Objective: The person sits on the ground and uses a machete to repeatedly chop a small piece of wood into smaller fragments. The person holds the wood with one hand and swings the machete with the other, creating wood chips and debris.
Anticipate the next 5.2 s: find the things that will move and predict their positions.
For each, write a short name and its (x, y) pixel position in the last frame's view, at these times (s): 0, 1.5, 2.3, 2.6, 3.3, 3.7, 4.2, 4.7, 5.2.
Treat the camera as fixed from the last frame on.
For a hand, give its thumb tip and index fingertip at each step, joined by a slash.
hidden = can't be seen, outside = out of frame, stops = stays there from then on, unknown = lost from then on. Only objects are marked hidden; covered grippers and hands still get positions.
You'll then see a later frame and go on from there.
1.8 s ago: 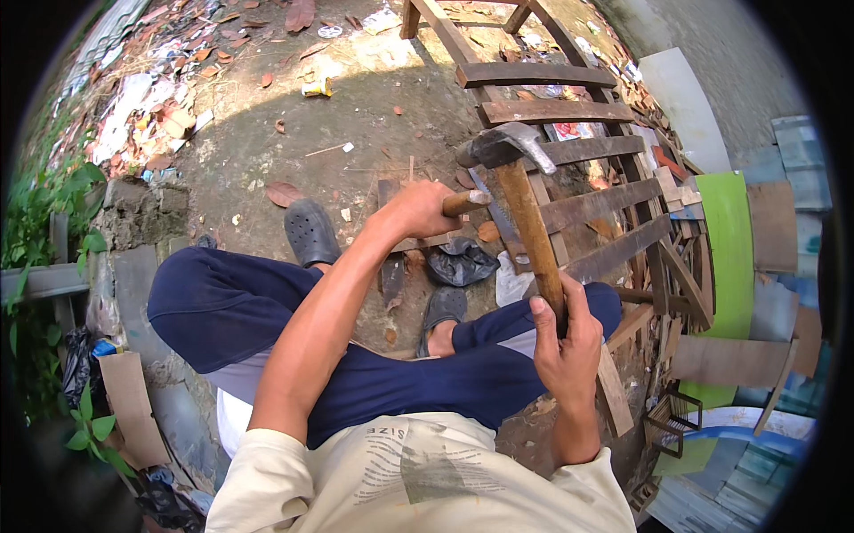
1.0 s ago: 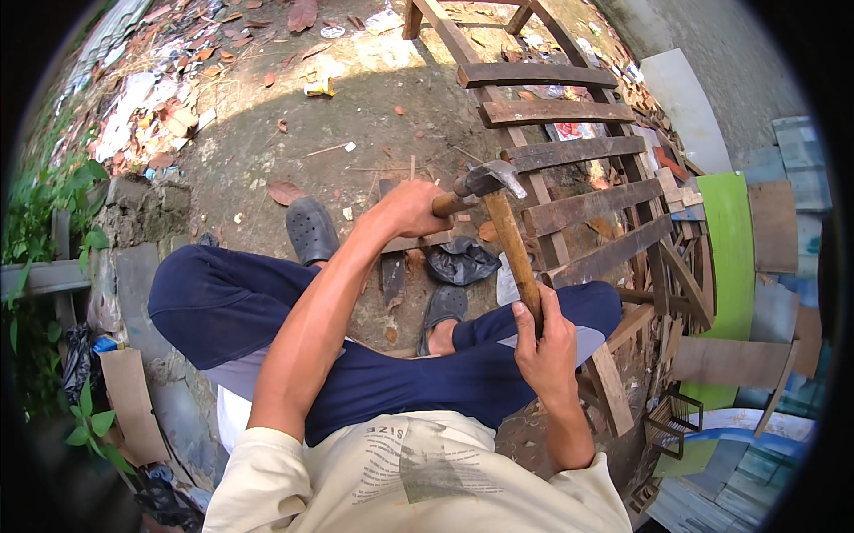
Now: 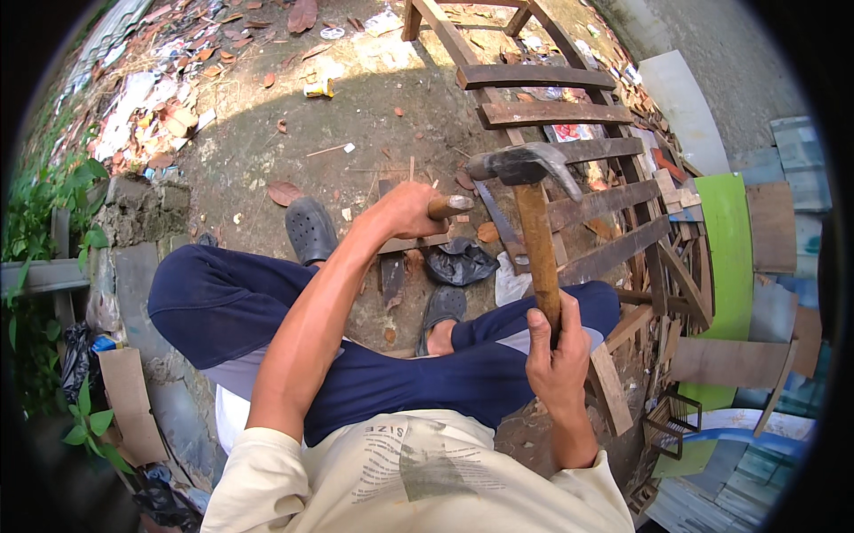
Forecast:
claw hammer with wooden handle: (535, 227) (500, 242) (494, 239) (638, 229) (542, 206) (519, 210) (588, 202) (544, 217) (488, 229)
left hand: (439, 229)/(439, 218) (440, 234)/(441, 218) (436, 229)/(440, 215) (436, 229)/(441, 216) (432, 229)/(434, 214) (431, 226)/(433, 213) (431, 226)/(434, 213) (434, 224)/(432, 213) (435, 219)/(423, 210)
right hand: (534, 311)/(544, 293) (513, 309)/(524, 302) (517, 300)/(531, 301) (547, 300)/(550, 300) (540, 294)/(548, 296) (530, 290)/(542, 289) (533, 288)/(543, 288) (522, 290)/(533, 286) (514, 287)/(530, 285)

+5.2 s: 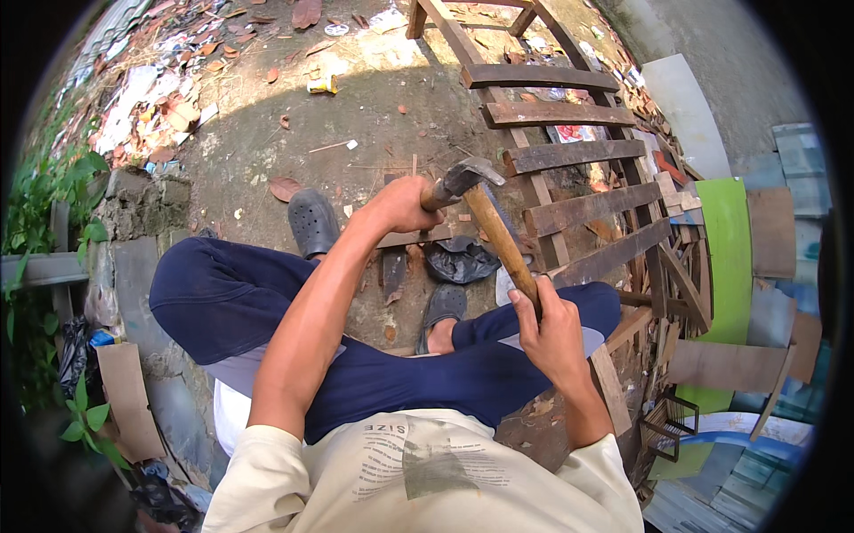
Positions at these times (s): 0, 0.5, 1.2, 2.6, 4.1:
claw hammer with wooden handle: (492, 227) (553, 201) (526, 211) (491, 230) (480, 240)
right hand: (518, 285)/(533, 284) (534, 287)/(542, 287) (524, 292)/(536, 287) (514, 287)/(529, 287) (502, 303)/(517, 296)

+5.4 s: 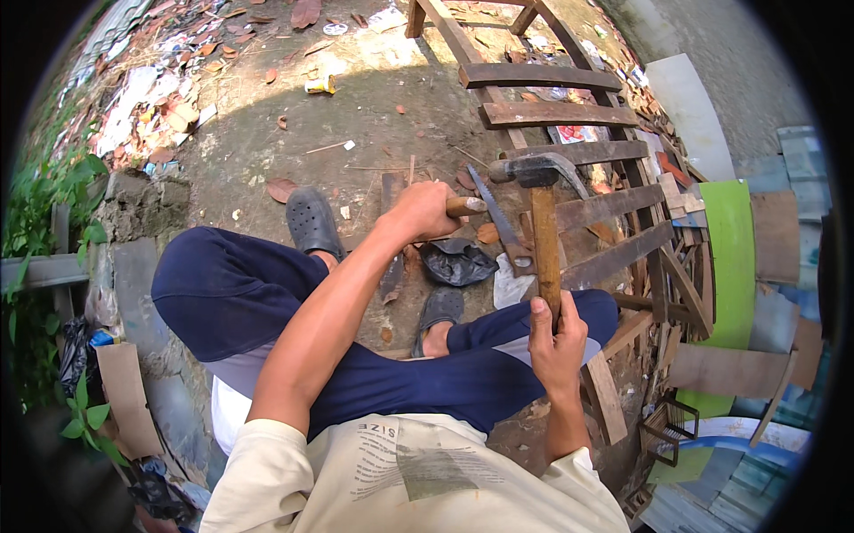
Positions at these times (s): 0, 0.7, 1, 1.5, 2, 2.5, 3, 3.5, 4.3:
claw hammer with wooden handle: (544, 229) (512, 250) (630, 262) (505, 245) (580, 231) (502, 257) (509, 249) (584, 255) (522, 254)
machete with wooden handle: (452, 207) (455, 210) (454, 210) (448, 211) (451, 215) (449, 217) (441, 222) (443, 220) (441, 209)
left hand: (454, 224)/(446, 214) (453, 229)/(446, 219) (454, 228)/(448, 218) (448, 229)/(445, 219) (449, 231)/(447, 221) (445, 239)/(449, 223) (440, 237)/(443, 220) (443, 240)/(445, 224) (439, 228)/(438, 217)
right hand: (535, 300)/(539, 304) (525, 310)/(537, 314) (540, 306)/(548, 310) (515, 301)/(531, 305) (541, 303)/(544, 312) (513, 312)/(523, 315) (511, 310)/(524, 319) (520, 316)/(528, 316) (503, 309)/(513, 314)

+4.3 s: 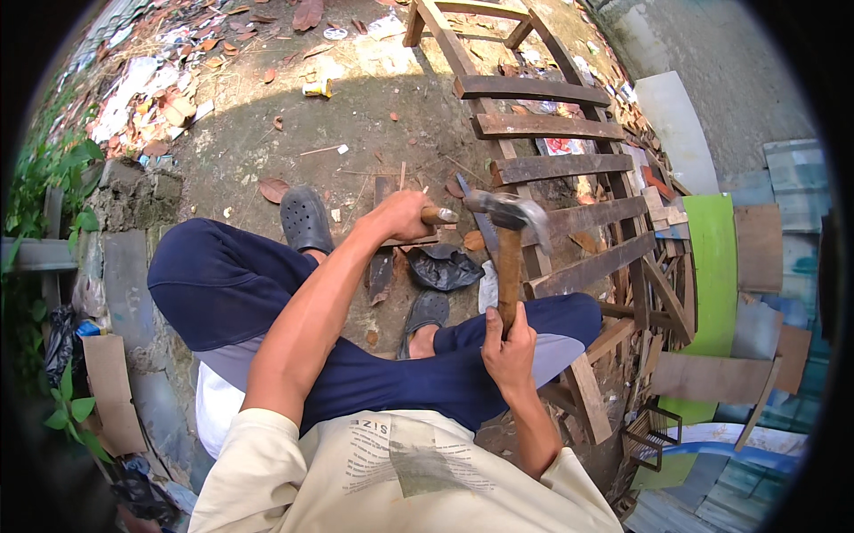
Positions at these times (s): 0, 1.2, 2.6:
claw hammer with wooden handle: (508, 257) (477, 267) (474, 265)
machete with wooden handle: (430, 215) (386, 168) (398, 170)
left hand: (428, 233)/(426, 222) (395, 139)/(390, 146) (420, 148)/(409, 164)
right hand: (490, 309)/(499, 315) (472, 308)/(477, 327) (467, 306)/(473, 323)

